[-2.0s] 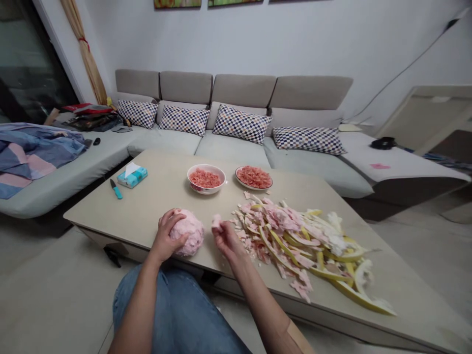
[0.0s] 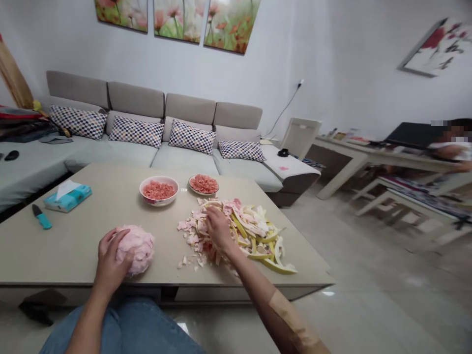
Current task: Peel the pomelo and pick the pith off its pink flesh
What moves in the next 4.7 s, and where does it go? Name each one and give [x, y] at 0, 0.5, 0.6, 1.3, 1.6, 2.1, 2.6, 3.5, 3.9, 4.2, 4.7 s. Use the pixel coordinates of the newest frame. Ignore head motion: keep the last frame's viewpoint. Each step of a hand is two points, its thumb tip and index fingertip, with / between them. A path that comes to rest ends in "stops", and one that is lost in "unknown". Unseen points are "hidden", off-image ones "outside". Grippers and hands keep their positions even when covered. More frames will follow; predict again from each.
left hand: [131, 247]/[128, 232] [139, 247]/[129, 228] [142, 246]/[132, 228] [134, 248]/[128, 232] [130, 251]/[125, 234] [132, 255]/[128, 239] [130, 257]/[127, 241] [124, 255]/[119, 240] [124, 254]/[117, 238] [124, 254]/[118, 236] [127, 254]/[124, 236]
right hand: [208, 218]/[203, 212] [147, 248]/[146, 236] [149, 248]/[148, 237] [148, 249]/[147, 245] [144, 252]/[147, 251] [148, 254]/[150, 253] [149, 252]/[148, 251] [212, 222]/[204, 216] [171, 244]/[165, 239] [145, 256]/[141, 247] [152, 249]/[146, 250]

